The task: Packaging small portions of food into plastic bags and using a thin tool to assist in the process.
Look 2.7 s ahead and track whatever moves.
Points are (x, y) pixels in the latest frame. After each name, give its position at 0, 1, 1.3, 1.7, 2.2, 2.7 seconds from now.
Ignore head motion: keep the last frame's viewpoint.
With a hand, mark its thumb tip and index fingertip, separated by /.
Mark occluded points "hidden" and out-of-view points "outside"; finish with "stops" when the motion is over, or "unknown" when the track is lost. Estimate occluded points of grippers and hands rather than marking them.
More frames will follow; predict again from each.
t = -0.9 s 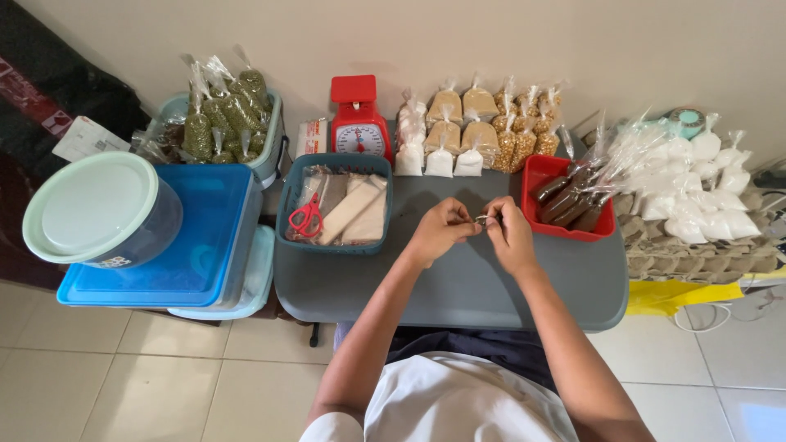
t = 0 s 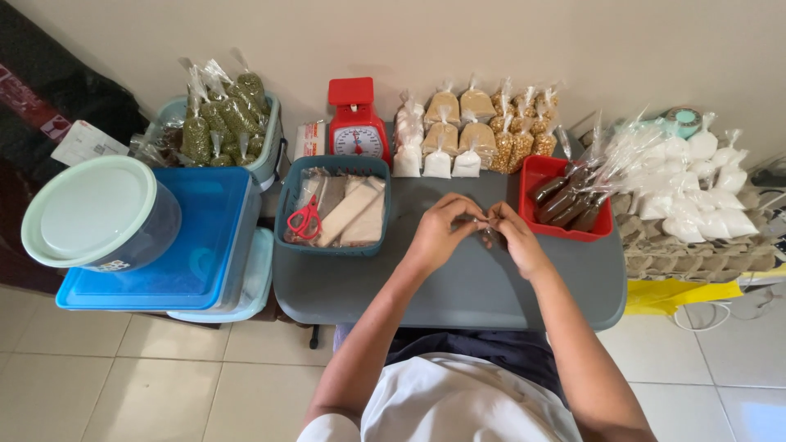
small plastic bag of brown filling: (490, 235) (486, 239) (487, 244) (489, 248) (478, 249) (470, 249)
left hand: (480, 224)/(482, 219) (484, 204)/(474, 201) (476, 191)/(469, 192) (477, 177)/(469, 181) (467, 165)/(461, 168) (465, 161)/(460, 163)
right hand: (490, 221)/(487, 222) (481, 222)/(474, 227) (477, 227)/(468, 243) (474, 233)/(464, 245) (463, 234)/(452, 248) (469, 235)/(457, 243)

